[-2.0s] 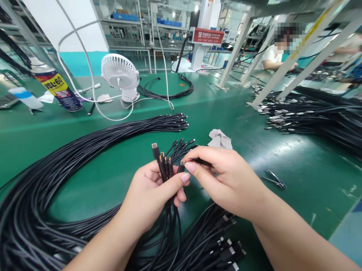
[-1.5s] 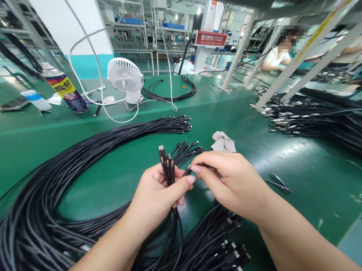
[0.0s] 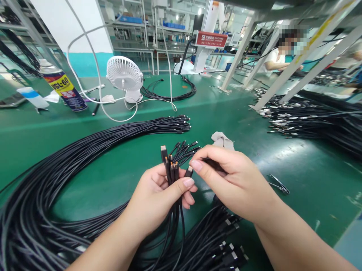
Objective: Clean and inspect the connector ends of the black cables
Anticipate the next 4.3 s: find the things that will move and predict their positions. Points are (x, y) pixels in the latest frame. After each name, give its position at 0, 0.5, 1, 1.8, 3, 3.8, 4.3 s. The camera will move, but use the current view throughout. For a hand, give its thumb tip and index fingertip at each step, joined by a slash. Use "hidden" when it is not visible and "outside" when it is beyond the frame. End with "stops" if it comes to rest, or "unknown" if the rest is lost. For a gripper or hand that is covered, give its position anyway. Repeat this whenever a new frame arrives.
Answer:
bunch of black cables: (174, 191) (178, 190) (182, 195) (176, 188) (175, 188) (173, 182) (172, 183)
left hand: (198, 178)/(189, 179) (192, 170)/(195, 181) (206, 187)/(206, 202) (195, 173)/(204, 186) (198, 176)/(197, 186) (186, 166)/(191, 184) (191, 168)/(190, 185)
right hand: (193, 163)/(192, 173) (197, 157)/(197, 164) (185, 171)/(188, 178) (189, 164)/(194, 177) (185, 165)/(192, 178) (201, 168)/(186, 165) (199, 168)/(188, 165)

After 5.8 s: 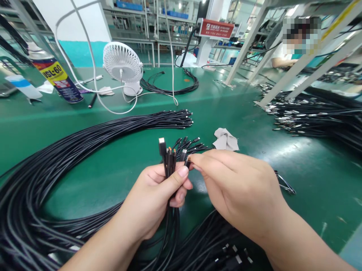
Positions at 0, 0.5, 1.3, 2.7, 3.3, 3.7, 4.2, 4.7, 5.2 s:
left hand: (192, 166)/(189, 186) (193, 167)/(190, 185) (193, 167)/(190, 186) (190, 166)/(190, 189) (189, 165)/(196, 179) (189, 166)/(195, 183) (190, 166)/(193, 184) stops
right hand: (204, 164)/(190, 161) (205, 164)/(190, 160) (207, 164)/(190, 158) (212, 167)/(190, 160) (214, 166)/(190, 160) (211, 167)/(190, 161) stops

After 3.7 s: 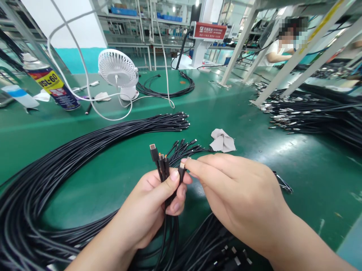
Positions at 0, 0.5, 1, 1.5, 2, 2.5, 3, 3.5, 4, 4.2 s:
right hand: (205, 171)/(185, 166) (202, 171)/(184, 165) (202, 171)/(184, 165) (203, 172)/(183, 166) (208, 171)/(185, 165) (207, 171)/(185, 164) (207, 171)/(184, 165) (208, 170)/(185, 166) (200, 172)/(182, 173) (195, 170)/(182, 182)

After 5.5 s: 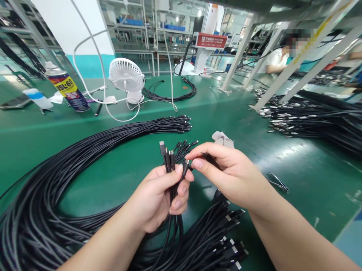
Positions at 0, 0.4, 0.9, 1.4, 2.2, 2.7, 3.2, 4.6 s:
thin black scraper tool: (210, 160) (211, 163) (214, 161) (222, 146) (220, 154) (225, 151) (223, 162) (222, 150)
left hand: (186, 166)/(192, 178) (186, 168)/(192, 182) (190, 170)/(194, 182) (193, 168)/(196, 176) (195, 169)/(196, 179) (192, 168)/(198, 176) (196, 172)/(203, 183) (187, 162)/(194, 169)
right hand: (192, 159)/(186, 160) (196, 161)/(188, 168) (197, 159)/(192, 164) (201, 144)/(203, 151) (196, 155)/(203, 166) (201, 146)/(201, 157) (199, 163)/(197, 176) (201, 147)/(196, 146)

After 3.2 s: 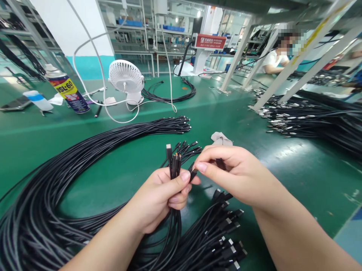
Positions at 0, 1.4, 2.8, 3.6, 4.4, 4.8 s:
bunch of black cables: (174, 190) (172, 184) (164, 181) stops
grey cloth: (221, 140) hidden (217, 141) (179, 173) (206, 164) (191, 192)
thin black scraper tool: (221, 163) (220, 152) (252, 149) stops
left hand: (194, 173)/(201, 184) (185, 163)/(192, 170) (167, 159)/(173, 164) (167, 153)/(171, 158) (173, 152)/(172, 158) (173, 152)/(172, 159)
right hand: (197, 165)/(195, 177) (200, 149)/(195, 148) (223, 141)/(220, 137) (184, 180)/(177, 180) (206, 172)/(194, 161) (205, 189)/(193, 209)

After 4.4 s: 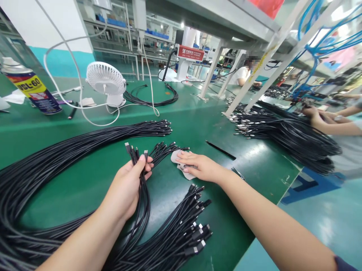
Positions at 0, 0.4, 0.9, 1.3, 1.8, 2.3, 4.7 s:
grey cloth: (184, 163) (170, 189) (194, 184) (202, 174) (182, 194) (224, 164) (314, 230)
right hand: (184, 171)/(174, 162) (183, 186)/(171, 204) (205, 186)/(188, 194) (208, 177)/(196, 177) (192, 197)/(182, 209) (233, 164)/(217, 162) (336, 218)/(340, 225)

